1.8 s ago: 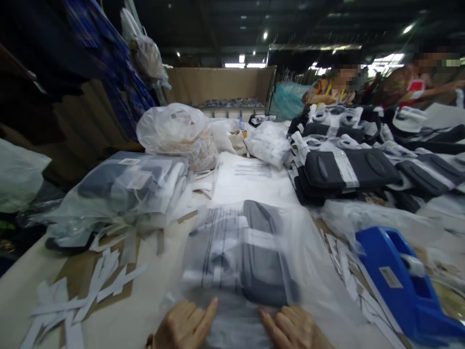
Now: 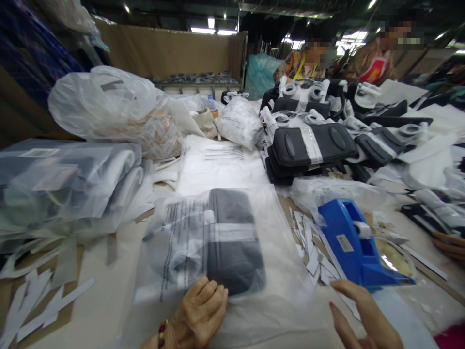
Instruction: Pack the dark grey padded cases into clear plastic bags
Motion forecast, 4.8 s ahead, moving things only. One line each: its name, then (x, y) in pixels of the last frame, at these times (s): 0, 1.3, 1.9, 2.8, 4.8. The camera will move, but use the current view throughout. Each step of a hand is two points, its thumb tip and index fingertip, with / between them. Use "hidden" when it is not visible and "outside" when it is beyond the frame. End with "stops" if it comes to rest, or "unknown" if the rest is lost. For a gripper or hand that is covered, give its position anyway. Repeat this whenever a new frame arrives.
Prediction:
left hand: (223, 303)/(230, 296) (219, 304)/(226, 298) (215, 315)/(223, 301) (205, 282)/(218, 284) unknown
right hand: (326, 289)/(328, 269) (241, 336)/(226, 328) (234, 310)/(225, 309) (226, 277)/(232, 288) (395, 260)/(385, 266)

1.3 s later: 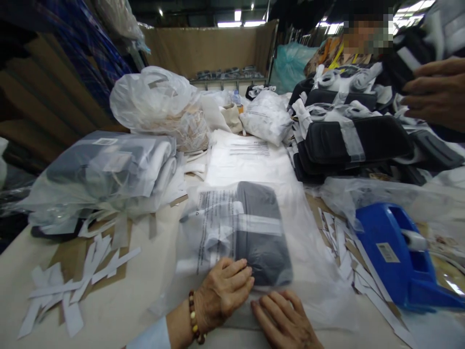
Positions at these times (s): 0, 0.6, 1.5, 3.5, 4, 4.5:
dark grey padded case in clear plastic bag: (241, 238) (240, 232) (241, 227) hidden hidden (236, 232)
strip of clear tape: hidden hidden hidden (458, 277) outside hidden
left hand: (250, 287)/(254, 283) (245, 295)/(252, 286) (235, 265)/(247, 270) unknown
right hand: (270, 320)/(254, 311) (265, 295)/(253, 293) (255, 264)/(259, 276) (462, 280)/(445, 285) outside/(459, 336) unknown

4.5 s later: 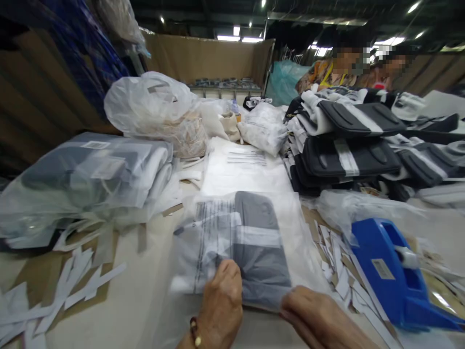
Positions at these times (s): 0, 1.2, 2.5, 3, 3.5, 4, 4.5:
strip of clear tape: hidden hidden outside outside (279, 323) (254, 279) hidden

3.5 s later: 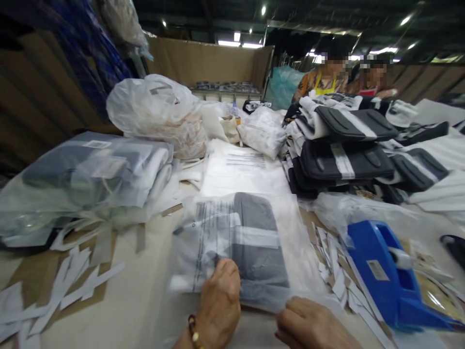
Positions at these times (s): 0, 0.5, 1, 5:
dark grey padded case in clear plastic bag: (235, 247) (234, 245) (236, 245) (224, 246)
strip of clear tape: (278, 323) (253, 280) hidden hidden
left hand: (234, 280)/(243, 290) (231, 283)/(242, 291) (234, 282)/(244, 288) (159, 277)/(169, 287)
right hand: (283, 327)/(290, 340) (256, 285)/(261, 286) (255, 304)/(250, 285) (194, 298)/(198, 309)

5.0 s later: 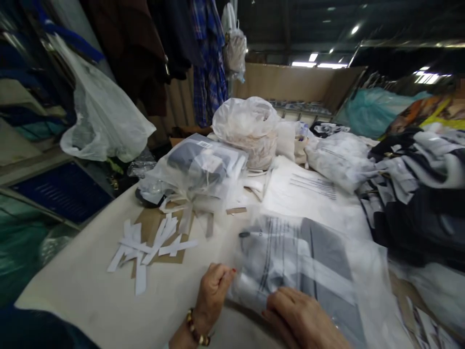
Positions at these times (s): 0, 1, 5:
dark grey padded case in clear plastic bag: (302, 271) (282, 268) (318, 267)
right hand: (269, 309)/(275, 323) (340, 250)/(332, 258) outside/(294, 348)

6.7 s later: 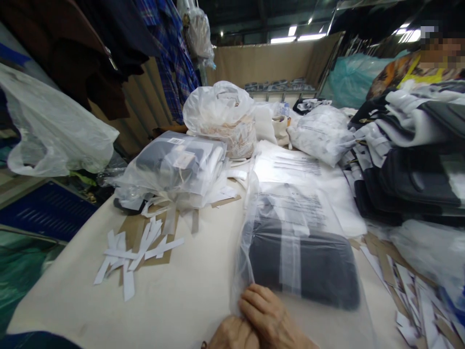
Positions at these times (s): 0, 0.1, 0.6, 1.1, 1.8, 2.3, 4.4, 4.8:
dark grey padded case in clear plastic bag: (296, 250) (296, 251) (293, 247) (292, 247) (294, 245) (287, 260) hidden hidden
left hand: (253, 334)/(256, 343) (243, 344)/(242, 348) (242, 293)/(256, 294) (241, 295)/(257, 292) (250, 259)/(247, 270) (237, 262)/(233, 275) unknown
right hand: (247, 324)/(237, 306) (246, 330)/(239, 321) (258, 343)/(247, 337) outside/(348, 340) (355, 287)/(352, 304) (351, 315)/(338, 309) outside outside

